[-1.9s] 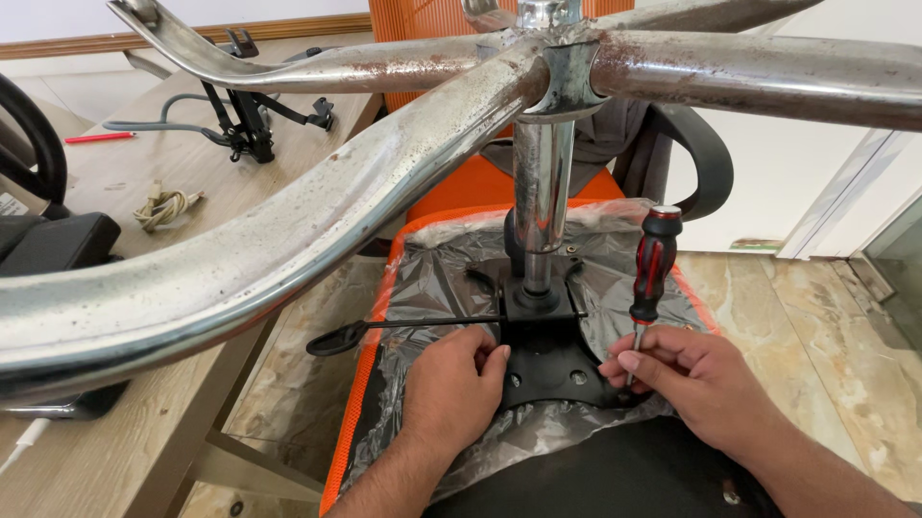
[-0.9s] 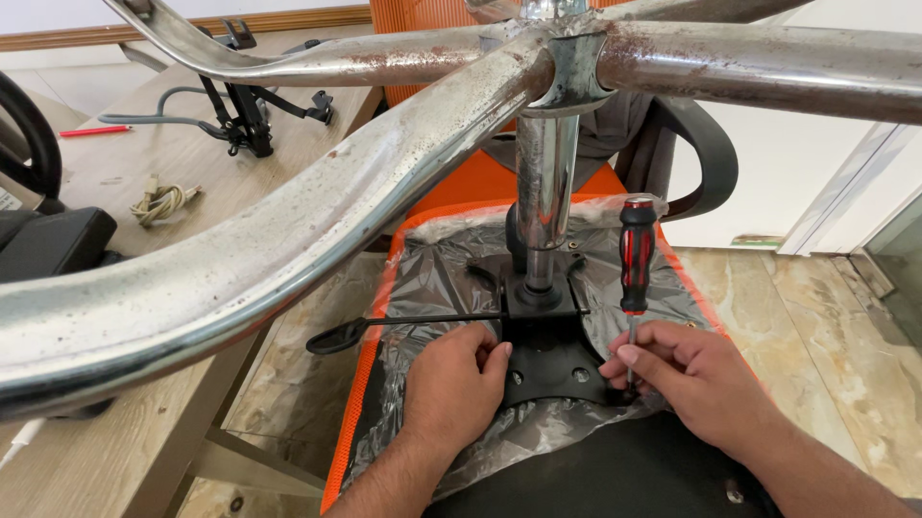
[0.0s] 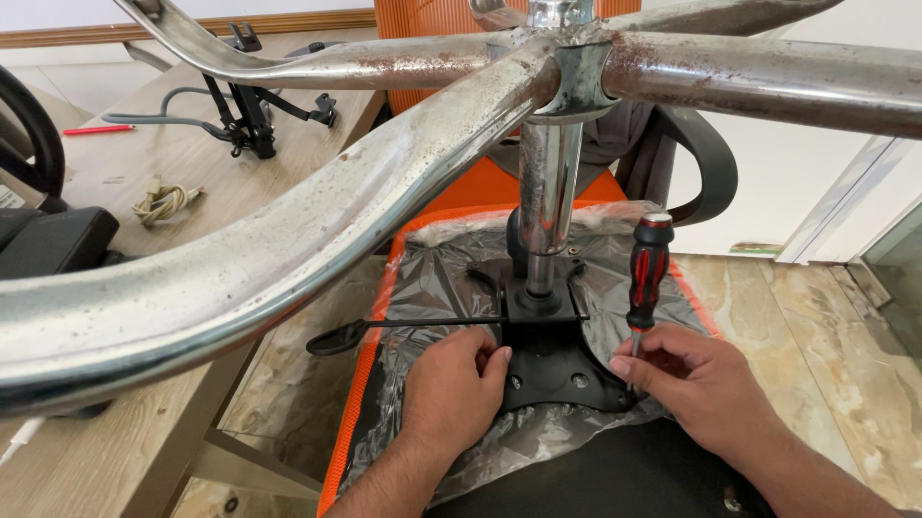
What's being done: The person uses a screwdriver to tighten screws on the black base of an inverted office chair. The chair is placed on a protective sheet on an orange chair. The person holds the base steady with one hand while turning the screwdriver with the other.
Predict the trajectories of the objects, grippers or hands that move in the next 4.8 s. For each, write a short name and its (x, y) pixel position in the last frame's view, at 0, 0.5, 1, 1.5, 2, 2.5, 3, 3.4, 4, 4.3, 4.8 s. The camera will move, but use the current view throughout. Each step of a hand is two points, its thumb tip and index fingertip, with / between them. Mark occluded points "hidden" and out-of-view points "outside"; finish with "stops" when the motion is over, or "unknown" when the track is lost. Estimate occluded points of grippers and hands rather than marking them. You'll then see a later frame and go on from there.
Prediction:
right hand: (621, 366)/(626, 366) (627, 364)/(619, 351) (629, 364)/(619, 351) (634, 363)/(620, 345) (629, 355)/(617, 335) (626, 359)/(619, 354) (634, 353)/(621, 337) (629, 354)/(617, 346) (630, 358)/(614, 360) (628, 364)/(621, 360) (623, 361)/(635, 366)

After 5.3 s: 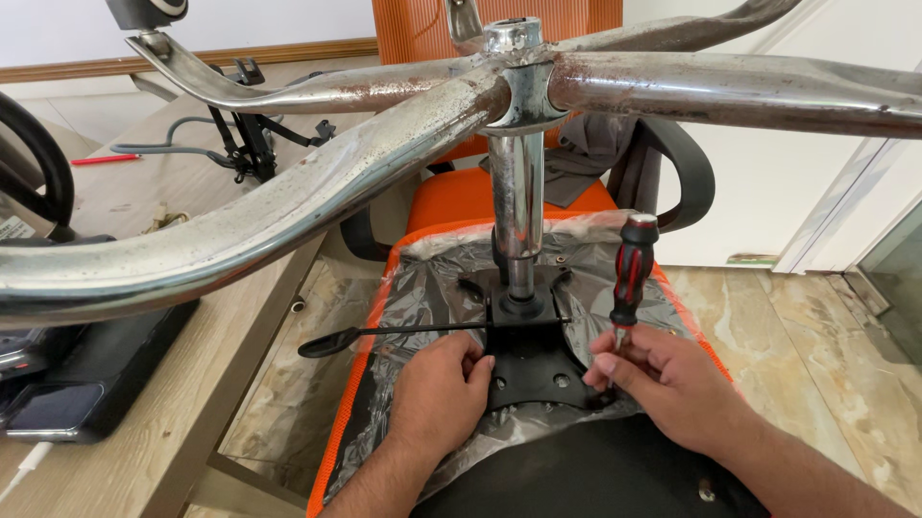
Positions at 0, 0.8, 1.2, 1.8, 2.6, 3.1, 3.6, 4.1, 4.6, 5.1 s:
right hand: (608, 362)/(598, 359) (605, 359)/(599, 362) (604, 366)/(612, 365) (605, 375)/(620, 367) (608, 359)/(602, 360) (606, 356)/(598, 368) (607, 355)/(608, 375) (612, 374)/(622, 372) (607, 359)/(597, 361) (615, 352)/(603, 364)

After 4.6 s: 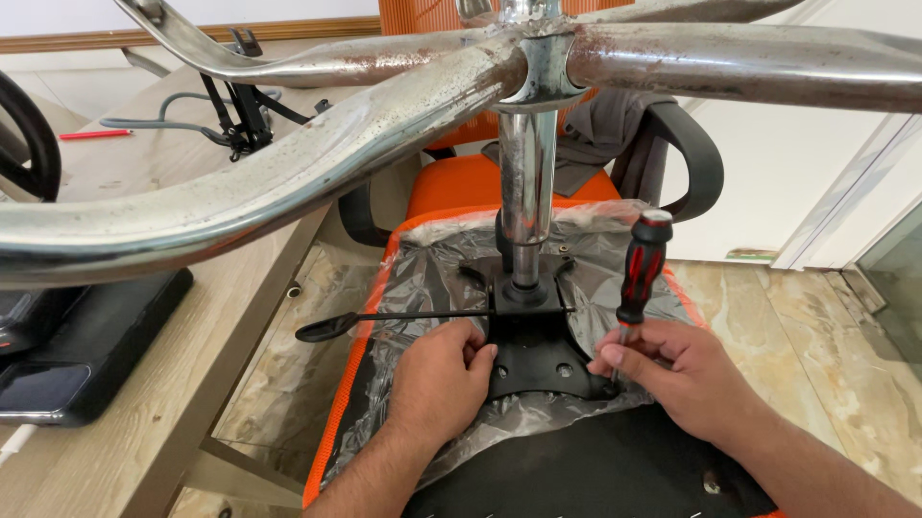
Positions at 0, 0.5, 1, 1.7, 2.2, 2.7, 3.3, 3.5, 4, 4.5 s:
right hand: (611, 350)/(599, 351) (619, 342)/(605, 355) (627, 334)/(601, 313) (642, 319)/(618, 314) (625, 318)/(599, 297) (657, 212)/(616, 236) (627, 197)/(606, 239) (669, 200)/(631, 232) (654, 214)/(631, 228) (670, 201)/(628, 227)

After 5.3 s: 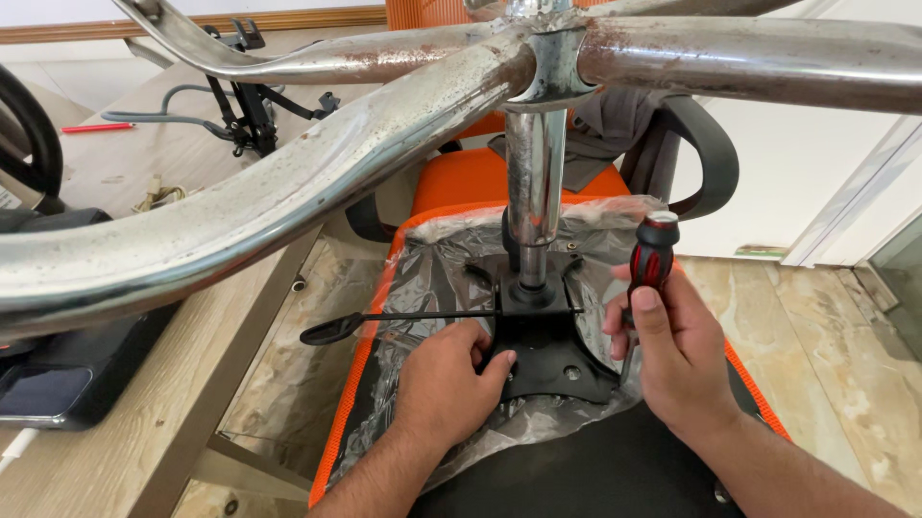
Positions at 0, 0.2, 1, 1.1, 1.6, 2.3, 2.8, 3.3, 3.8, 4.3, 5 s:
right hand: (642, 294)/(619, 282) (642, 290)/(631, 285) (640, 293)/(627, 282) (642, 293)/(632, 281) (657, 285)/(635, 280) (644, 295)/(627, 282) (629, 300)/(615, 288) (619, 306)/(622, 284) (635, 299)/(626, 279) (638, 293)/(627, 272) (646, 294)/(639, 279)

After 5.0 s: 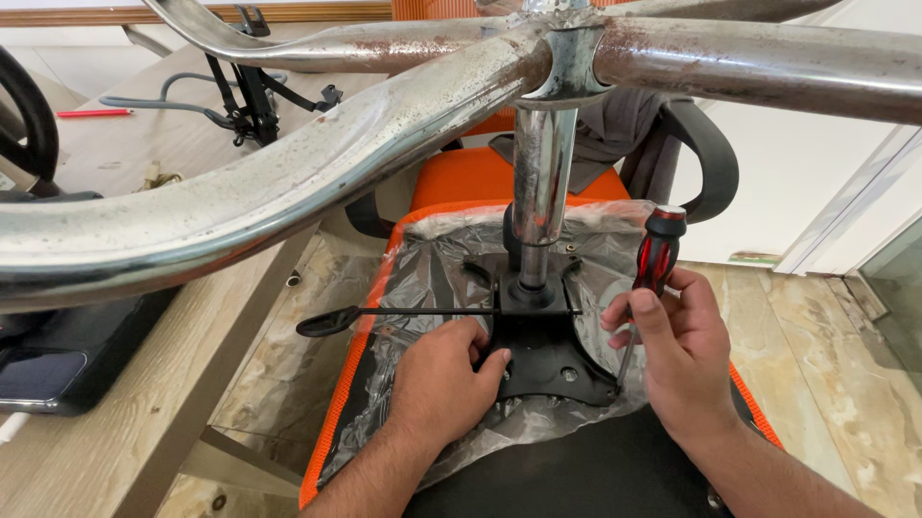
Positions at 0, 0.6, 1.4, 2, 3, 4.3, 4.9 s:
red and black screwdriver: (647, 289) (648, 290) (638, 293) (631, 294) (622, 285) stops
right hand: (648, 294)/(640, 280) (661, 292)/(634, 285) (662, 183)/(625, 221) (646, 186)/(622, 219) (662, 227)/(601, 236) (663, 269)/(616, 300) (642, 284)/(612, 294)

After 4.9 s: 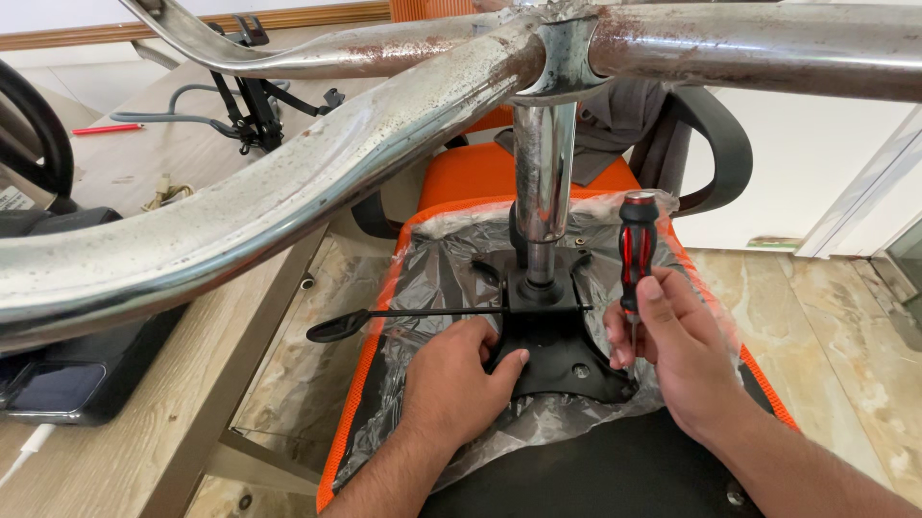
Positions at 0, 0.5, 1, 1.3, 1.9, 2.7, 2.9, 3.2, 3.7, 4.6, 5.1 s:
red and black screwdriver: (635, 276) (639, 276) (643, 275) (639, 275) (633, 276) (632, 274) (631, 273) (626, 275) (623, 278) (670, 285) (647, 287)
left hand: (520, 359)/(489, 354) (521, 359)/(490, 354) (520, 360)/(489, 355) (520, 358)/(488, 352) (520, 359)/(489, 355) (521, 359)/(488, 353) (520, 358)/(489, 355) (520, 359)/(489, 355) (520, 358)/(489, 354) (615, 419)/(617, 399) (635, 421)/(617, 403)
right hand: (652, 279)/(621, 290) (655, 280)/(619, 302) (646, 279)/(624, 297) (642, 284)/(620, 294) (644, 286)/(615, 298) (641, 284)/(613, 295) (651, 276)/(616, 295) (655, 278)/(615, 300) (653, 273)/(601, 309) (679, 265)/(651, 285) (654, 279)/(628, 297)

